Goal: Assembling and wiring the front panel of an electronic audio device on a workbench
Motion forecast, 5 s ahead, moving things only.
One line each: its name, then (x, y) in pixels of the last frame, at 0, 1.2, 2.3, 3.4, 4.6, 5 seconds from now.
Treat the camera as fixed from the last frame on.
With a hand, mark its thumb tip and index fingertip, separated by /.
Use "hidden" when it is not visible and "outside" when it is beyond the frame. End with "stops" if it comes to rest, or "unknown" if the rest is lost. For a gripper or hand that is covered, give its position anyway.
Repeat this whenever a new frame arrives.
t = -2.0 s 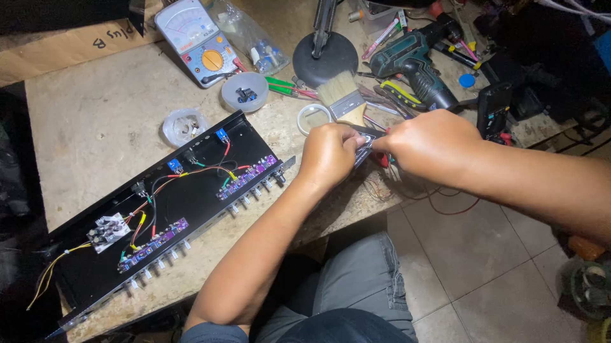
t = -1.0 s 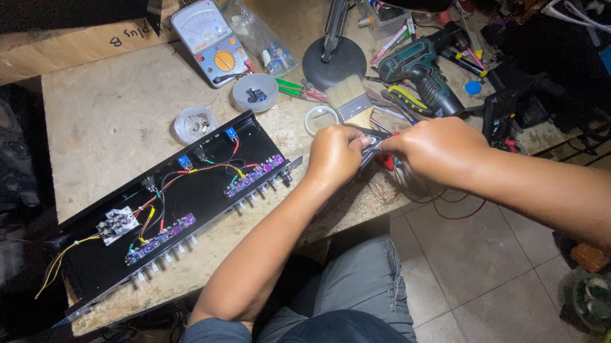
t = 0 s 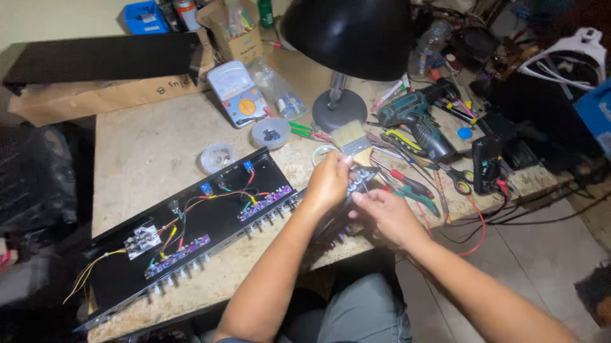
black rack chassis with blue front panel: (194, 240) (194, 240) (194, 240) (194, 240) (199, 224) (199, 226)
small black mixer panel with white knobs: (344, 205) (118, 151) (143, 142) stops
black knob with blue cap: hidden (231, 261) (238, 258) (303, 230) hidden hidden
left hand: (349, 157)/(348, 167) (236, 265)/(232, 257) (243, 261)/(240, 257) (290, 242)/(286, 234) (268, 218)/(262, 209) (268, 216)/(264, 210)
right hand: (353, 196)/(357, 203) (132, 146)/(135, 148) (338, 196)/(340, 183) (303, 234)/(302, 227) (298, 209)/(297, 209) (311, 212)/(313, 209)

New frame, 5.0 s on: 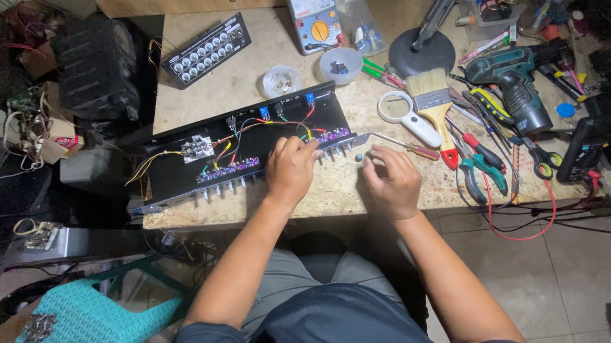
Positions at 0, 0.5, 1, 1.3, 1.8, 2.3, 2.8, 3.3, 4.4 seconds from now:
black rack chassis with blue front panel: (250, 148) (247, 162) (239, 149) (232, 151) (223, 116) (224, 132) (226, 139) (227, 134) (226, 120)
black knob with blue cap: hidden (390, 158) (365, 126) (355, 131) (359, 93) (348, 108) (352, 118) (355, 110) (352, 96)
left hand: (319, 153)/(316, 147) (319, 157)/(319, 153) (314, 119)/(318, 119) (312, 129)/(315, 131) (313, 143)/(316, 85) (310, 149)/(309, 103) (310, 150)/(314, 108) (309, 143)/(313, 103) (309, 132)/(311, 92)
right hand: (366, 157)/(370, 154) (388, 161)/(393, 153) (361, 129)/(363, 120) (360, 129)/(359, 118) (358, 92)/(357, 80) (349, 110)/(348, 100) (352, 122)/(352, 110) (371, 93)/(360, 89) (347, 93)/(347, 85)

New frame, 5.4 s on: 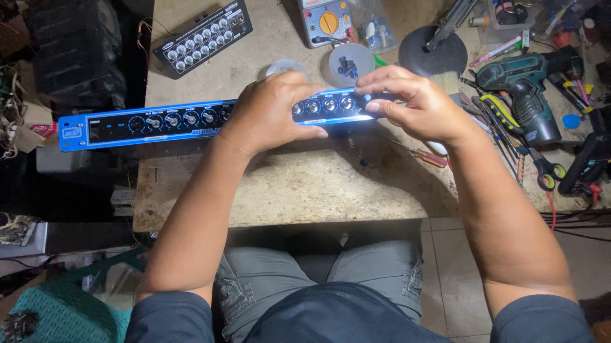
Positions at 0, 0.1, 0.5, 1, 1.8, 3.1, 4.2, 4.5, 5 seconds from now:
black rack chassis with blue front panel: (224, 119) (223, 120) (222, 123) (231, 149) (247, 153) (237, 154) stops
black knob with blue cap: (366, 99) (366, 99) (366, 103) (370, 140) (372, 147) (371, 142) stops
left hand: (323, 137)/(322, 92) (319, 136)/(323, 93) (319, 138)/(322, 95) (322, 167)/(329, 125) stops
right hand: (371, 109)/(359, 94) (367, 107)/(360, 96) (366, 108)/(360, 100) (374, 152)/(370, 124) (377, 156)/(370, 138) (377, 146)/(374, 147) (391, 136)/(384, 108) (371, 148)/(367, 107) (371, 141)/(366, 112)

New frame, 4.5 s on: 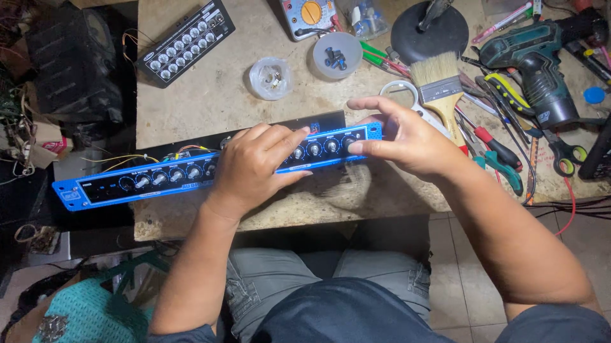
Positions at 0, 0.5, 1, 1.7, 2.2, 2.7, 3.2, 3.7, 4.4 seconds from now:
black rack chassis with blue front panel: (220, 164) (218, 165) (217, 172) (230, 181) (213, 166) (207, 156) (207, 158) stops
black knob with blue cap: (351, 146) (353, 143) (352, 158) (356, 184) (352, 148) (351, 134) stops
left hand: (309, 172)/(308, 132) (307, 172)/(308, 131) (307, 182)/(310, 144) (311, 196)/(315, 174) (307, 174)/(308, 132) (305, 166)/(305, 120) stops
right hand: (355, 149)/(350, 105) (354, 142)/(349, 109) (357, 168)/(354, 116) (360, 195)/(369, 154) (350, 170)/(357, 128) (349, 136)/(344, 125) (345, 147)/(346, 122) (343, 147)/(349, 126) (342, 154)/(358, 124)

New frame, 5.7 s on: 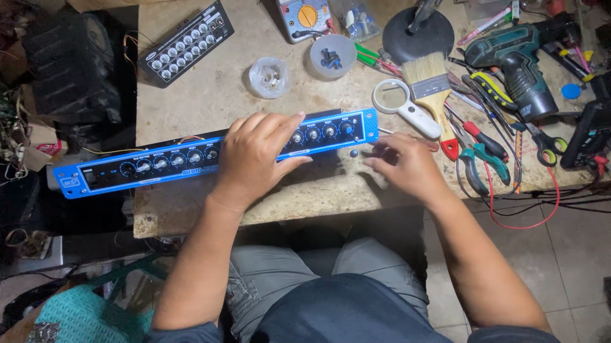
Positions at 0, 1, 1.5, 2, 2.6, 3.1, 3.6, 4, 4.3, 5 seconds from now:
black knob with blue cap: (347, 129) hidden hidden (350, 140) hidden hidden (351, 142) hidden hidden hidden
black knob with blue cap: (354, 153) (332, 142) stops
left hand: (305, 162)/(303, 116) (311, 168)/(291, 122) stops
right hand: (371, 162)/(373, 143) (333, 148)/(333, 138) (334, 146)/(332, 139) (345, 151)/(340, 125) (339, 144)/(335, 142) (336, 147)/(335, 142) (342, 157)/(333, 132) (342, 147)/(328, 117) (332, 147)/(317, 118) (332, 150)/(319, 118)

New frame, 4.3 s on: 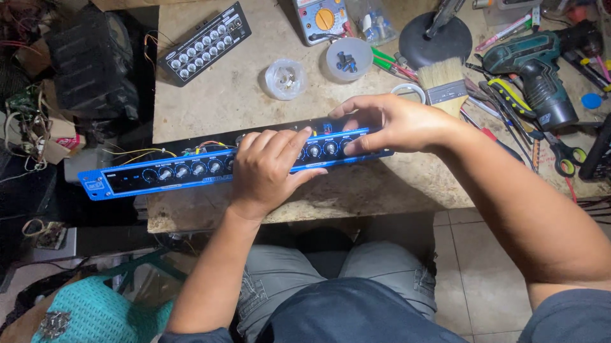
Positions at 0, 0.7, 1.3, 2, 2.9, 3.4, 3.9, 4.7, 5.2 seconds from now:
black knob with blue cap: hidden hidden (365, 153) (363, 135) (362, 133) hidden hidden hidden hidden
black knob with blue cap: (348, 148) (348, 146) (349, 155) (345, 138) (344, 136) (347, 138) hidden hidden hidden
black knob with blue cap: hidden hidden hidden hidden (372, 52) (358, 121) (325, 139) stops
left hand: (324, 171)/(310, 129) (324, 170)/(310, 127) (323, 178)/(311, 133) (319, 166)/(306, 117) (325, 165)/(304, 120) (321, 167)/(307, 120) (315, 162)/(306, 121) (324, 166)/(306, 123) (324, 168)/(305, 123)
right hand: (349, 151)/(335, 121) (349, 153)/(336, 121) (395, 74)/(395, 71) (343, 70)/(345, 66) (363, 56)/(381, 54) (354, 128)/(352, 108) (332, 144)/(329, 141) stops

